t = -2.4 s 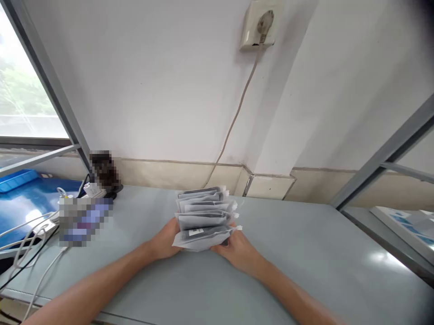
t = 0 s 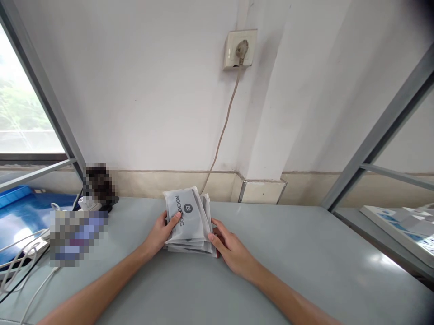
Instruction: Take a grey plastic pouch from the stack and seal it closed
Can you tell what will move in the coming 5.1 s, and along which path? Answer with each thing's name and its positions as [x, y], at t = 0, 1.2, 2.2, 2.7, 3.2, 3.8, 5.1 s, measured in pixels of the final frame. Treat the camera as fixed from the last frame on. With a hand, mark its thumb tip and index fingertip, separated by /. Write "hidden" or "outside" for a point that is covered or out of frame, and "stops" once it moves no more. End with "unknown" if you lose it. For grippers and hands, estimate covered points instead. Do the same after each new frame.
grey ROCKBROS plastic pouch: [185, 214] [193, 238] [150, 208] [140, 196] [196, 245] [202, 248] [212, 247]
stack of grey plastic pouches: [191, 233] [194, 211] [148, 228] [144, 220] stops
left hand: [182, 211]/[182, 212] [194, 241]/[192, 222] [151, 209]/[149, 207] [139, 196]/[134, 200] [191, 229]/[193, 214] [186, 219]/[186, 215] [174, 226]/[176, 224]
right hand: [210, 232]/[206, 220] [204, 248]/[204, 219] stops

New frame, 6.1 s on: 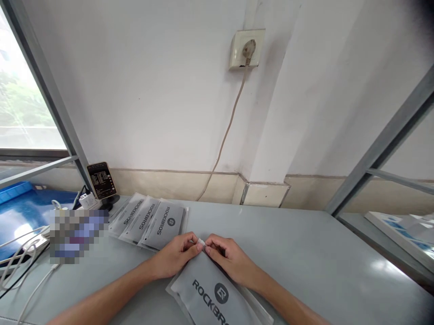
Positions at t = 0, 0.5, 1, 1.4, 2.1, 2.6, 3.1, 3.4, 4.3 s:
grey ROCKBROS plastic pouch: [215, 295] [215, 304] [197, 257] [192, 244] [192, 242] [189, 240] [193, 242] [198, 245] [198, 248]
left hand: [204, 245]/[200, 253] [204, 247]/[195, 256] [181, 214]/[176, 227] [172, 210]/[169, 220] [173, 209]/[169, 220] [170, 210]/[167, 221] [174, 210]/[172, 222] [178, 212]/[176, 225] [177, 213]/[174, 228]
right hand: [204, 245]/[208, 258] [204, 246]/[207, 255] [216, 232]/[221, 242] [220, 225]/[224, 236] [222, 223]/[225, 233] [217, 226]/[214, 226] [220, 224]/[220, 227] stops

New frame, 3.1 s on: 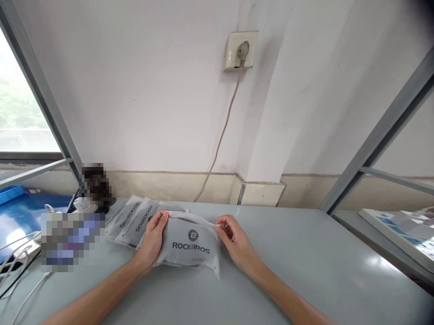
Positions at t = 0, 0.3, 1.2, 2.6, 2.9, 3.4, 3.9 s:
grey ROCKBROS plastic pouch: [191, 244] [195, 247] [195, 250] [195, 250] [195, 251] [196, 252] [196, 255]
left hand: [171, 212]/[169, 224] [175, 214]/[173, 227] [174, 215]/[171, 230] [176, 215]/[174, 230] [177, 215]/[175, 229] [178, 215]/[175, 230] [180, 218]/[177, 232]
right hand: [218, 225]/[217, 227] [220, 223]/[219, 227] [219, 223]/[219, 227] [219, 225]/[219, 228] [218, 226]/[218, 228] [218, 226]/[218, 230] [215, 230]/[215, 236]

